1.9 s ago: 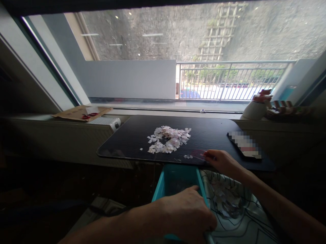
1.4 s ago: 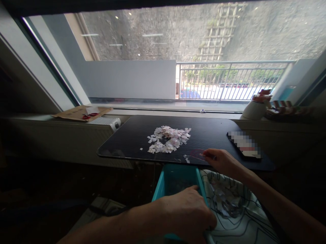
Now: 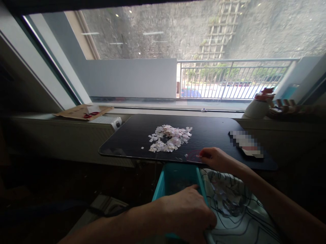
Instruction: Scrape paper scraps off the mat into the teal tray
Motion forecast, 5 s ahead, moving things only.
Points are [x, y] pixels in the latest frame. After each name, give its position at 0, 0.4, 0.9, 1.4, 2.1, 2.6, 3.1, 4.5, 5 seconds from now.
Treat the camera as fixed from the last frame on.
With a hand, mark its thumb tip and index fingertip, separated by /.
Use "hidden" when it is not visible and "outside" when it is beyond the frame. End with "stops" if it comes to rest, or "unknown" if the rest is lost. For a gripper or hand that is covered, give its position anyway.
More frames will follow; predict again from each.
teal plastic tray: [180, 189] [180, 189] [180, 188] [179, 189] [163, 186] [162, 190] [161, 194] hidden hidden
tray lined with patterned cloth: [237, 206] [236, 206] [237, 205] [237, 206] [217, 194] [216, 195] [215, 195] hidden hidden
translucent pink scraper: [195, 157] [194, 153] [195, 154] [191, 155] [186, 133] [195, 140] [196, 143] [163, 122] [167, 130]
pile of paper scraps: [171, 138] [171, 138] [171, 138] [171, 138] [171, 138] [171, 138] [171, 138] [171, 141] [174, 146]
left hand: outside/[203, 234] outside/[203, 232] outside/[203, 234] outside/[204, 234] [191, 222]/[188, 224] unknown
right hand: [200, 158]/[200, 161] [200, 154]/[199, 157] [199, 154]/[199, 157] [198, 156]/[196, 159] [193, 134]/[189, 134] [201, 140]/[200, 144] [203, 145]/[201, 146] [168, 122]/[166, 125] [169, 127]/[165, 130]

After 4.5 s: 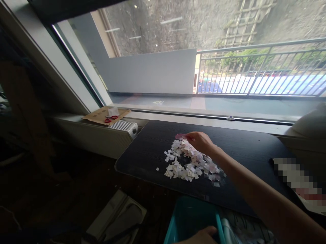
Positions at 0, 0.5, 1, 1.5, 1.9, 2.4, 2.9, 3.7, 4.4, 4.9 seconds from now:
teal plastic tray: hidden hidden hidden hidden [192, 225] [172, 216] [175, 214] [177, 214] stops
translucent pink scraper: [181, 138] [185, 145] [163, 165] [215, 161] [216, 180] [223, 186] [241, 204] [212, 185] [222, 190] [231, 194]
pile of paper scraps: [190, 161] [192, 164] [199, 159] [203, 161] [204, 160] stops
right hand: [189, 138]/[185, 141] [187, 141]/[183, 144] [167, 159]/[162, 163] [220, 158]/[215, 160] [230, 185]/[225, 187] [238, 195]/[232, 198] [255, 209]/[251, 215] [227, 192]/[220, 194] [236, 196]/[231, 199] [247, 203]/[243, 206]

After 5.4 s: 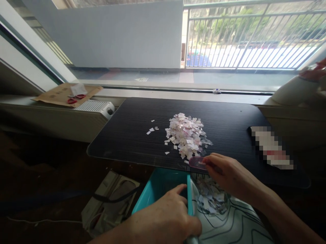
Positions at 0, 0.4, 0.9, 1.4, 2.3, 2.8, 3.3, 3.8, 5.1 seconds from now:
teal plastic tray: [163, 191] [182, 195] [182, 194] [180, 194] [180, 193] [180, 194] [181, 194] [180, 194] [181, 197]
tray lined with patterned cloth: [224, 210] [240, 214] [239, 211] [238, 214] [242, 211] [242, 214] [241, 214] [241, 215] [248, 222]
translucent pink scraper: [198, 163] [199, 168] [193, 157] [197, 168] [205, 154] [207, 159] [202, 164] [201, 170] [207, 170]
left hand: outside/[188, 239] outside outside outside outside outside outside/[204, 243] outside/[205, 243] outside
right hand: [207, 165]/[203, 168] [208, 169]/[205, 173] [204, 161]/[201, 163] [208, 169]/[205, 172] [215, 158]/[211, 159] [215, 164]/[211, 166] [212, 168]/[208, 170] [213, 170]/[210, 173] [218, 171]/[215, 173]

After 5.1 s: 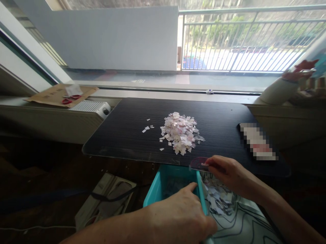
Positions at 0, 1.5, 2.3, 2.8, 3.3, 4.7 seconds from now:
teal plastic tray: [174, 189] [169, 201] [164, 199] [162, 204] [162, 205] [163, 193]
tray lined with patterned cloth: [234, 207] [229, 215] [225, 217] [226, 227] [224, 228] [217, 206]
translucent pink scraper: [199, 163] [215, 160] [222, 181] [219, 182] hidden [195, 149]
left hand: [200, 243]/[199, 234] outside outside outside outside [189, 243]/[182, 238]
right hand: [209, 164]/[207, 166] [225, 166]/[221, 162] [234, 188]/[230, 196] [232, 192]/[226, 198] [215, 195]/[213, 200] [202, 151]/[200, 155]

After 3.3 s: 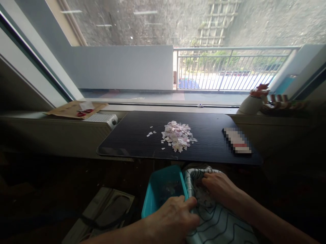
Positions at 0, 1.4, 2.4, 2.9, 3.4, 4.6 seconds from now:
teal plastic tray: [165, 192] [165, 182] [165, 180] [164, 178] [164, 180] [163, 191]
tray lined with patterned cloth: [215, 207] [208, 187] [209, 186] [209, 185] [211, 186] [213, 195]
translucent pink scraper: hidden [189, 146] [193, 149] [193, 150] [199, 149] [196, 151]
left hand: outside/[188, 230] [187, 217]/[181, 213] [189, 219]/[182, 209] [186, 210]/[182, 207] [188, 213]/[183, 208] [192, 231]/[184, 226]
right hand: [208, 183]/[207, 190] [194, 146]/[193, 150] [198, 149]/[197, 153] [200, 151]/[198, 155] [206, 150]/[205, 154] [201, 151]/[199, 154]

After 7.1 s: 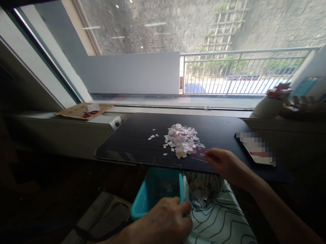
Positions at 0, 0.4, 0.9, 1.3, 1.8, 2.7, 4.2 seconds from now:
translucent pink scraper: [199, 154] [188, 147] [193, 149] [194, 153] [200, 155] [189, 159] [207, 160]
left hand: [184, 238]/[180, 234] [189, 239]/[178, 231] [188, 241]/[178, 231] outside/[179, 235] [189, 242]/[180, 235] [190, 241]/[183, 236] [188, 239]/[181, 235]
right hand: [207, 158]/[205, 161] [195, 149]/[195, 154] [199, 152]/[199, 157] [200, 155]/[199, 159] [205, 156]/[204, 159] [195, 161]/[194, 166] [213, 161]/[213, 166]

